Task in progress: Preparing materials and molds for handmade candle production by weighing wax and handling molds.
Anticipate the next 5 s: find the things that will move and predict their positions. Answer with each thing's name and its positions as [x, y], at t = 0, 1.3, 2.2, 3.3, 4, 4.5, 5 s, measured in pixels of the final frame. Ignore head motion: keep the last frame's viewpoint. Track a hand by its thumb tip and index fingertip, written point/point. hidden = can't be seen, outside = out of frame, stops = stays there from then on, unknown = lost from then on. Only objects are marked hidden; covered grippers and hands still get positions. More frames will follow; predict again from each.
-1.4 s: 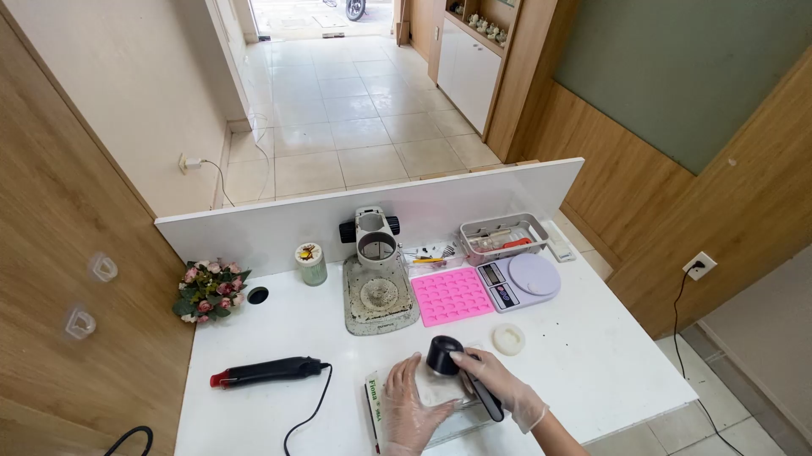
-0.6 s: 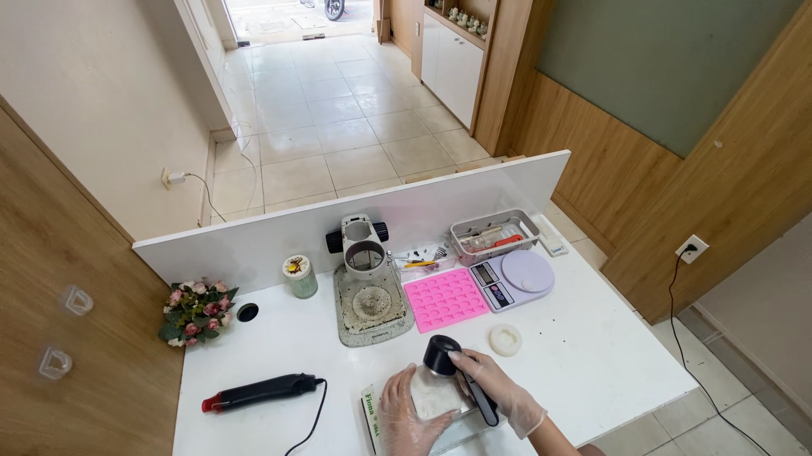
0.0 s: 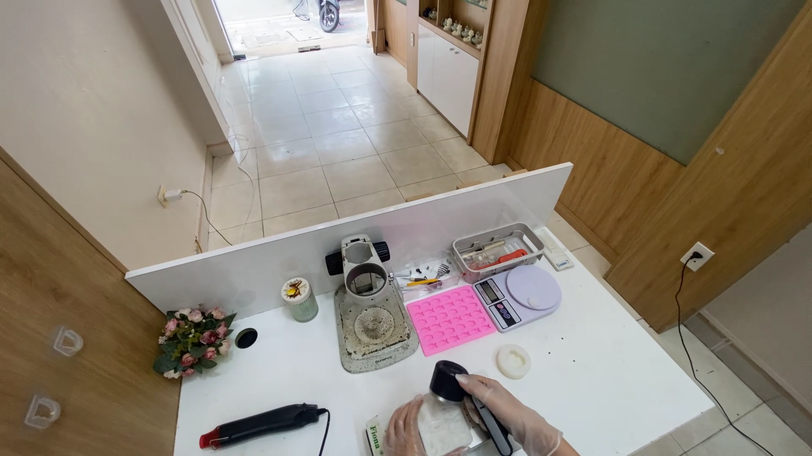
black handheld fan: [463, 394] [461, 402] [460, 410] [463, 411] [468, 404] [454, 405] [456, 414]
left hand: [464, 449]/[416, 398] outside/[422, 404] outside/[422, 409] outside/[410, 406] outside/[415, 396] unknown
right hand: [462, 376]/[461, 399] [460, 388]/[460, 405] [457, 398]/[458, 408] [460, 403]/[461, 415] [465, 391]/[463, 403] [460, 396]/[455, 399] [455, 400]/[450, 402]

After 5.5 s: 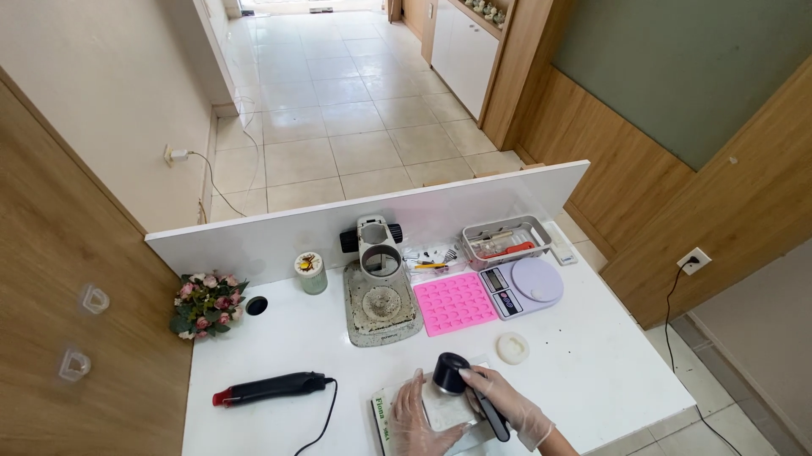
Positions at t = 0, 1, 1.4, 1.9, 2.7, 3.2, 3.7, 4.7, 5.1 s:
black handheld fan: [464, 386] [473, 392] [474, 388] [472, 398] stops
left hand: [464, 431]/[414, 370] [480, 436]/[426, 376] [481, 435]/[426, 379] [484, 433]/[428, 382] [482, 428]/[429, 380] stops
right hand: [463, 374]/[462, 391] [468, 381]/[467, 395] [471, 375]/[468, 394] [468, 381]/[462, 393] [469, 389]/[462, 395] stops

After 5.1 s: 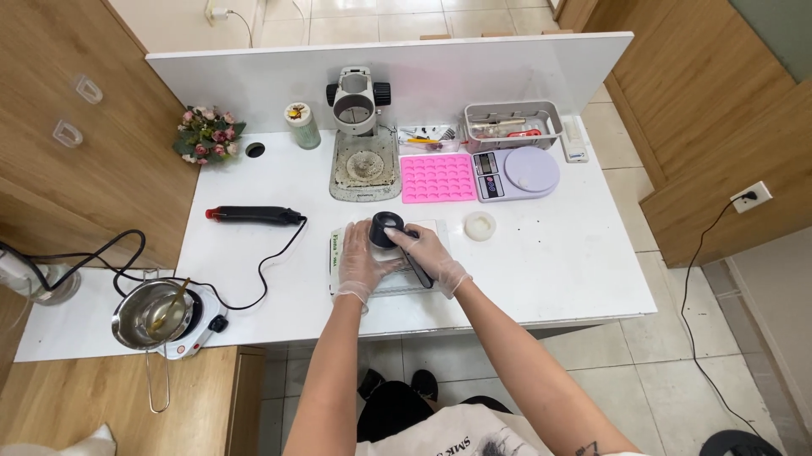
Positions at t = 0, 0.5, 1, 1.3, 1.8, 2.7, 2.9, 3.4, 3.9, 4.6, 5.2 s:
black handheld fan: [397, 241] [397, 237] [401, 233] [402, 228] [405, 224] [400, 231] [405, 227] [400, 229] stops
right hand: [394, 228]/[396, 233] [396, 220]/[397, 232] [397, 218]/[399, 231] [396, 217]/[398, 231] [405, 206]/[401, 230] [402, 210]/[399, 233] [403, 208]/[401, 235] [397, 212]/[395, 231] stops

